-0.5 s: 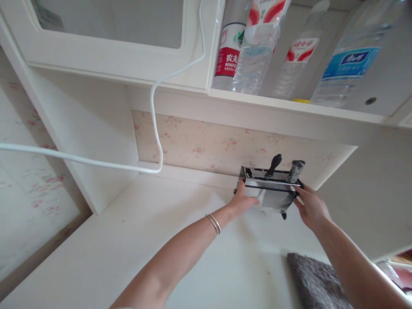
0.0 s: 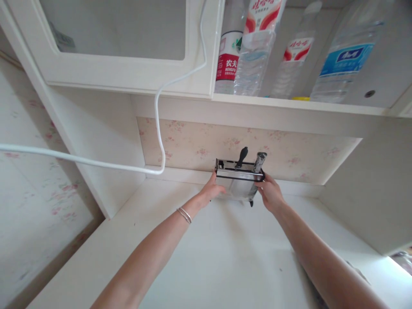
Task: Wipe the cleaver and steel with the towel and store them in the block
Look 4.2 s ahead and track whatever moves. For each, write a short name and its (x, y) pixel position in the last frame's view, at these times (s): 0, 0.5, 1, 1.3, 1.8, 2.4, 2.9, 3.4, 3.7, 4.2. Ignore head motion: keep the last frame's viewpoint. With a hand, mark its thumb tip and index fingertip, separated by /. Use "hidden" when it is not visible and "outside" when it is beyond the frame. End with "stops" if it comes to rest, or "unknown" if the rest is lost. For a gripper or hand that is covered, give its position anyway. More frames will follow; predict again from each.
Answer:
black and steel knife block: (238, 182) (225, 184) stops
black-handled honing steel: (241, 158) (229, 160) (226, 160) (227, 160) (229, 156) (219, 130) (174, 193) (129, 258) (117, 262) (118, 264)
steel cleaver: (259, 163) (243, 165) stops
right hand: (256, 183)/(257, 170) (244, 190)/(242, 173) (242, 196)/(243, 183) (236, 221)/(235, 217) (237, 233)/(232, 231) (238, 234)/(233, 230) (237, 235)/(232, 232) (239, 208)/(239, 201) (241, 171)/(248, 166) (233, 167)/(237, 171)

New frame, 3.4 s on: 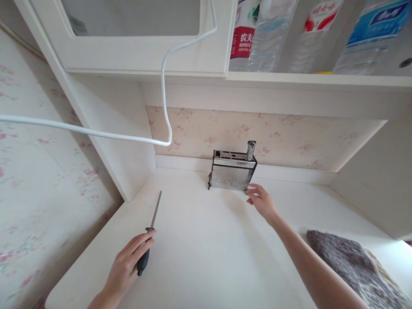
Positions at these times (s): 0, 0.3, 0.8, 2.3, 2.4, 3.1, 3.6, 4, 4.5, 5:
black-handled honing steel: (150, 232) (139, 235) (140, 237) (131, 244) stops
steel cleaver: (250, 152) (250, 152) (251, 150) (182, 216) (173, 220) (158, 236) stops
left hand: (144, 251)/(156, 243) (128, 256)/(142, 245) (124, 261)/(144, 245) (126, 258)/(131, 253) (125, 258)/(131, 253) (126, 256)/(130, 253) (125, 255)/(129, 253) (124, 254)/(126, 251) (123, 253)/(122, 250) (123, 251)/(121, 250)
right hand: (248, 192)/(249, 186) (252, 156)/(258, 152) (243, 154)/(247, 157) (187, 225)/(189, 216) (180, 232)/(178, 222) (159, 261)/(153, 255) (164, 264)/(157, 258) (163, 267)/(156, 260) (162, 268)/(156, 262) (221, 249)/(218, 247)

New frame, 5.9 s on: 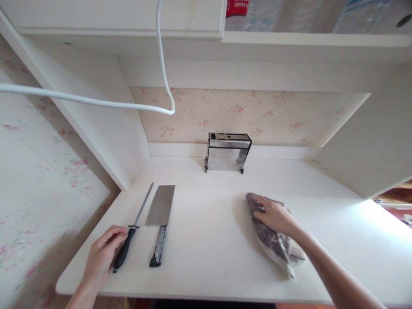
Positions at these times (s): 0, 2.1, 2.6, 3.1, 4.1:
black and steel knife block: (227, 153) (180, 147) (175, 148) stops
purple-grey patterned towel: (274, 230) (196, 220) stops
left hand: (127, 233)/(125, 233) (162, 134)/(163, 133) (154, 138)/(155, 134) (168, 198)/(166, 199) (211, 249)/(206, 256)
right hand: (259, 211)/(252, 199) (196, 137)/(194, 137) (186, 139)/(187, 136) (219, 190)/(229, 203) (219, 240)/(224, 257)

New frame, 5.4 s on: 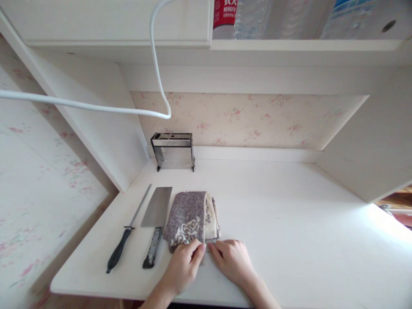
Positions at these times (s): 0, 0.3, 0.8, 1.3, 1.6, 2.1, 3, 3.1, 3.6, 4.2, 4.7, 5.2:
steel cleaver: (156, 220) (156, 220) (156, 220) (156, 220) (156, 220) (156, 220) (156, 220) (156, 220) (155, 217) (170, 217) (215, 215) (210, 211)
purple-grey patterned towel: (192, 221) (192, 221) (192, 221) (192, 221) (192, 221) (192, 221) (189, 226) (189, 226) (198, 231) (248, 227) (251, 218) (227, 222)
left hand: (204, 245)/(200, 260) (205, 246)/(199, 261) (206, 248)/(199, 263) (206, 247)/(199, 263) (205, 247)/(198, 262) (205, 249)/(199, 263) (153, 243)/(153, 238) (150, 243)/(148, 238) (158, 242)/(153, 238) (171, 238)/(171, 238) (220, 260)/(209, 241) (213, 261)/(209, 245)
right hand: (213, 243)/(218, 258) (213, 243)/(219, 258) (213, 243)/(218, 257) (214, 243)/(219, 257) (214, 243)/(219, 258) (213, 244)/(218, 258) (207, 210)/(216, 204) (200, 212)/(213, 201) (207, 220)/(209, 210) (255, 228)/(252, 220) (264, 230)/(247, 217) (226, 237)/(218, 219)

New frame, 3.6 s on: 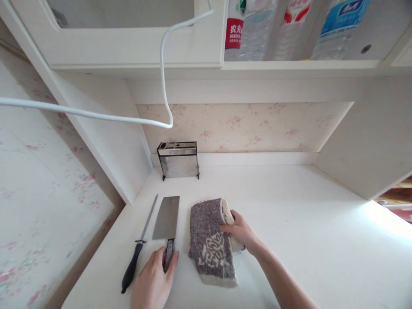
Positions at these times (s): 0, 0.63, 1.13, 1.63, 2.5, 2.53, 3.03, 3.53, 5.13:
steel cleaver: (167, 228) (184, 227) (229, 221) (224, 218) (198, 228) (195, 225) (219, 208) (226, 232) (220, 220)
purple-grey patterned towel: (214, 239) (264, 231) (269, 222) (246, 227) (276, 192) (275, 192) (232, 227) (254, 214) (254, 190)
left hand: (173, 255)/(167, 251) (188, 249)/(187, 249) (243, 268)/(226, 250) (235, 270)/(226, 254) (181, 275)/(192, 271) (175, 272)/(189, 268) (203, 252)/(218, 268) (207, 258)/(221, 271) (205, 261)/(212, 246)
right hand: (221, 228)/(221, 217) (271, 232)/(265, 224) (282, 233)/(263, 221) (248, 243)/(234, 225) (285, 188)/(271, 181) (284, 190)/(269, 183) (234, 241)/(223, 227) (249, 210)/(248, 203) (252, 183)/(247, 184)

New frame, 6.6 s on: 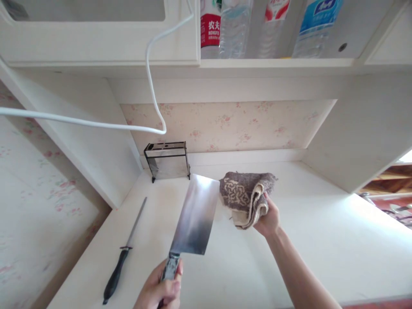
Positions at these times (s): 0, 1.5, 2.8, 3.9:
steel cleaver: (192, 225) (207, 211) (207, 218) (215, 220)
purple-grey patterned towel: (247, 197) (236, 226) hidden (276, 215)
left hand: (178, 278)/(179, 275) (197, 249)/(197, 244) (203, 256)/(201, 245) (216, 246)/(215, 247)
right hand: (260, 193)/(250, 194) (249, 225)/(239, 226) unknown

